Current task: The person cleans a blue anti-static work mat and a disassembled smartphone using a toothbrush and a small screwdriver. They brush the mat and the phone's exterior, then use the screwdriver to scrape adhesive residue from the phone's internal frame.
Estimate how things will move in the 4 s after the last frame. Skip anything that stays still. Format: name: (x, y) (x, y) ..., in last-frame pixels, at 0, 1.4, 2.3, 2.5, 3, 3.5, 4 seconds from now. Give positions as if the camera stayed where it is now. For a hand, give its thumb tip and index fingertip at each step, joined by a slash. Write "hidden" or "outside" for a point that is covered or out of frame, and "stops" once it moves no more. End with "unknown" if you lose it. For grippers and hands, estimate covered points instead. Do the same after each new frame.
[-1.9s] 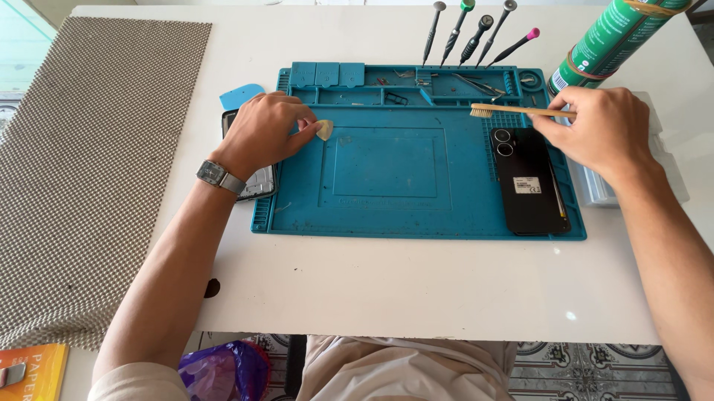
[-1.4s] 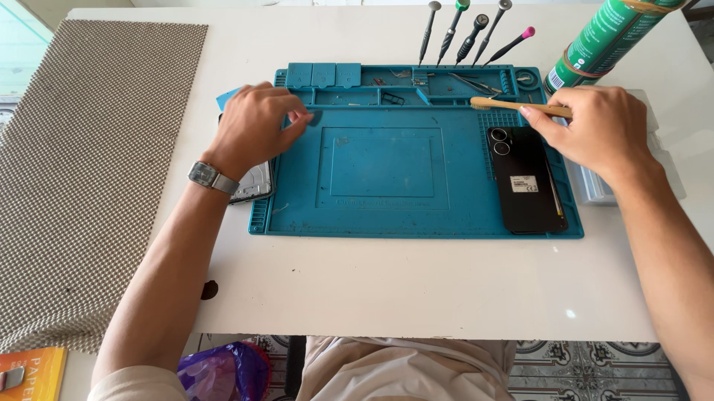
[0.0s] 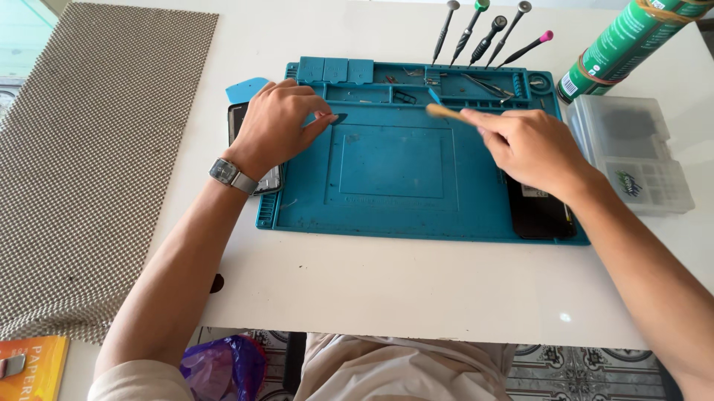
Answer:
wooden toothbrush: (482, 121) (501, 111) (407, 145) (389, 152) (378, 136) (372, 131) (350, 173)
small metal pry pick: (339, 118) (336, 114) (340, 112) (337, 107) (326, 92) (327, 89) (325, 84)
left hand: (333, 118)/(322, 119) (327, 114)/(327, 112) (331, 110)/(324, 111) (329, 106)/(323, 107) (325, 94)/(316, 94) (323, 89)/(314, 91) (318, 85)/(309, 85)
right hand: (483, 135)/(462, 112) (513, 120)/(487, 110) (416, 156)/(385, 135) (399, 159)/(359, 130) (380, 149)/(354, 131) (371, 141)/(350, 124) (353, 182)/(336, 170)

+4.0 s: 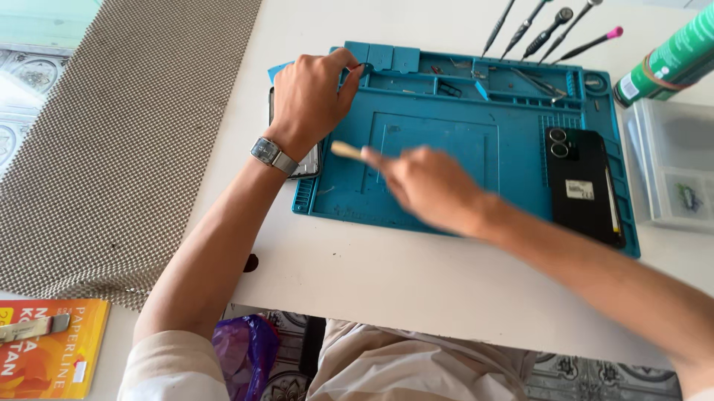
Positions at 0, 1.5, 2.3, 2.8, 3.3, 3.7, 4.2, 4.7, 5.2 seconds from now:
wooden toothbrush: (384, 164) (458, 210) (420, 222) (412, 206) (543, 140) (563, 140) (562, 220) (556, 221) (523, 179)
small metal pry pick: (366, 69) (367, 103) (387, 124) (381, 125) (382, 132) (386, 130) (385, 129) (389, 123) (384, 127)
left hand: (359, 69)/(350, 69) (361, 101)/(352, 103) (381, 120)/(374, 120) (376, 127)/(364, 126) (385, 131)/(359, 132) (390, 130)/(361, 132) (389, 128)/(359, 132) (391, 122)/(359, 128) (385, 127)/(356, 132)
right hand: (387, 173)/(370, 159) (469, 228)/(440, 198) (438, 245)/(407, 208) (425, 229)/(397, 197) (542, 154)/(520, 123) (561, 152)/(542, 126) (587, 231)/(566, 222) (562, 232)/(539, 223) (523, 190)/(506, 177)

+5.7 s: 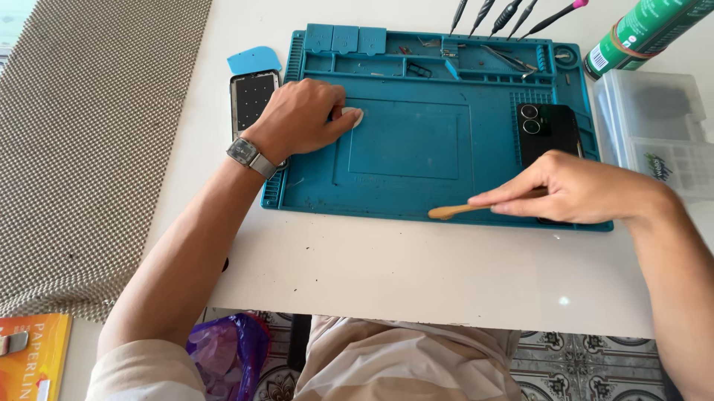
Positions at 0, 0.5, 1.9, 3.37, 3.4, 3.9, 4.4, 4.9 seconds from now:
wooden toothbrush: (491, 204) (478, 197) (414, 199) (518, 179) (520, 158) (547, 131) (583, 120) (693, 89)
small metal pry pick: (356, 117) (356, 115) (347, 114) (359, 115) (360, 115) (358, 119) (299, 47) (259, 85)
black phone back cover: (551, 139) (551, 139) (551, 139) (551, 139) (551, 139) (551, 139) (565, 157) (673, 130)
left hand: (358, 114)/(330, 120) (357, 113)/(330, 119) (358, 110)/(332, 116) (358, 111)/(326, 123) (358, 111)/(326, 123) (359, 117)/(331, 126) (304, 39)/(288, 49) (240, 68)/(239, 83)
right hand: (504, 216)/(486, 205) (485, 209)/(462, 194) (417, 214)/(385, 199) (528, 175)/(505, 163) (530, 160)/(508, 146) (541, 141)/(520, 124) (531, 161)/(607, 170) (645, 126)/(690, 131)

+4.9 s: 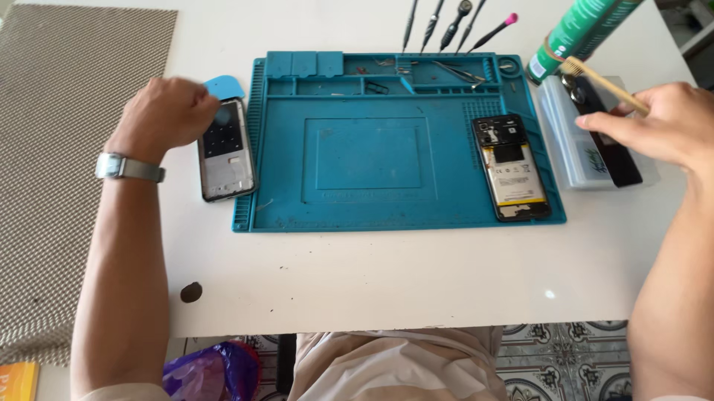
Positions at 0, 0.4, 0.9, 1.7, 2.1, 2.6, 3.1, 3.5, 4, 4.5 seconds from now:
wooden toothbrush: (617, 91) (634, 101) (513, 114) (468, 99) (450, 116) (447, 133) (434, 218) (448, 165) (433, 174) (414, 201)
small metal pry pick: (222, 116) (224, 129) (222, 135) stops
black phone back cover: (602, 129) (608, 133) (577, 133) stops
smartphone body with exposed battery: (511, 168) (511, 168) (501, 162) (479, 171) (424, 169) (390, 177) (373, 173) (398, 203) (392, 194) (390, 199)
left hand: (203, 100)/(203, 114) (213, 120)/(196, 121) (227, 103)/(204, 118) (413, 182)/(411, 158) (351, 126)/(413, 154) (329, 128)/(374, 105) (330, 114)/(376, 98) (368, 135)/(417, 129) (353, 135)/(412, 130) (368, 139)/(414, 131)
right hand: (582, 127)/(620, 128) (586, 134)/(645, 147) (478, 173)/(545, 126) (512, 152)/(430, 153) (457, 143)/(401, 158) (460, 141)/(458, 173) (437, 223)/(471, 234) (448, 167)/(482, 189) (432, 180)/(463, 190) (409, 203)/(444, 204)

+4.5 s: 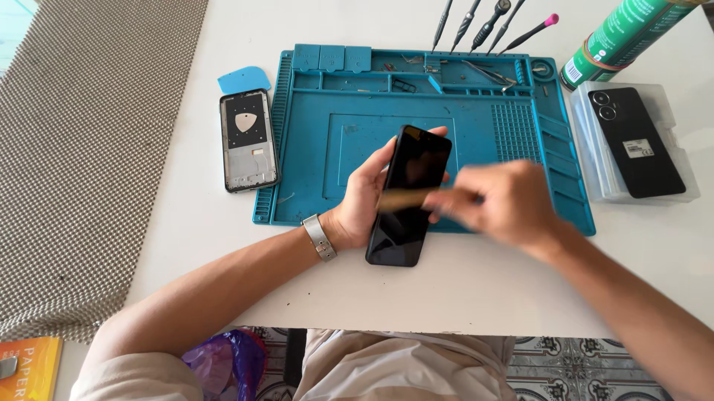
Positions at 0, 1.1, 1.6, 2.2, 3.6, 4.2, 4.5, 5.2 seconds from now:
wooden toothbrush: (435, 199) (486, 130) (461, 168) (471, 123) (527, 133) (512, 158) (507, 166) (445, 167)
smartphone body with exposed battery: (408, 196) (401, 197) (409, 155) (428, 160) (414, 152) (415, 150) (415, 151) (414, 127)
left hand: (392, 134)/(440, 128) (397, 134)/(437, 148) (380, 114)/(390, 121) (401, 135)/(417, 131) (385, 118)/(401, 122) (385, 116)/(401, 119) (385, 116)/(402, 120) (364, 121)/(378, 105)
right hand: (430, 202)/(465, 205) (484, 128)/(507, 164) (439, 193)/(459, 205) (476, 138)/(472, 122) (531, 141)/(539, 140) (516, 151)/(543, 166) (508, 157)/(528, 169) (454, 176)/(472, 186)

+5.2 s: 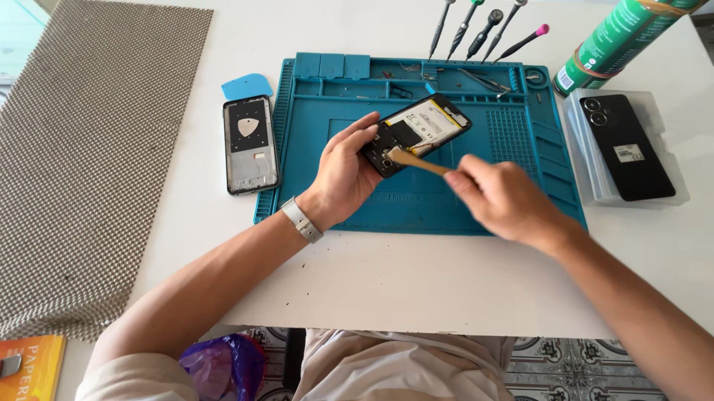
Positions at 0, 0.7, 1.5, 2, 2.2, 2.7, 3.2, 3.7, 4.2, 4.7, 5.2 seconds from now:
wooden toothbrush: (444, 172) (472, 142) (424, 188) (434, 181) (433, 189) (443, 175) (452, 174) (461, 157) (515, 125) (491, 142) (487, 153)
smartphone body with exposed battery: (414, 134) (406, 121) (401, 114) (422, 140) (435, 157) (441, 172) (433, 163) (433, 161) (414, 147) (394, 143) (393, 143)
left hand: (366, 127)/(380, 113) (359, 123)/(375, 102) (356, 114)/(371, 93) (372, 125)/(391, 108) (376, 130)/(409, 124) (382, 134)/(420, 137) (379, 133)/(408, 131) (378, 132)/(408, 131) (355, 108)/(378, 114) (349, 96)/(358, 110) (355, 95)/(363, 112)
right hand: (452, 180)/(470, 190) (473, 154)/(488, 172) (430, 196)/(445, 204) (435, 188)/(457, 195) (437, 195)/(460, 196) (438, 183)/(471, 190) (450, 177)/(483, 190) (459, 163)/(485, 182) (515, 128)/(547, 153) (488, 147)/(516, 164) (485, 159)/(513, 176)

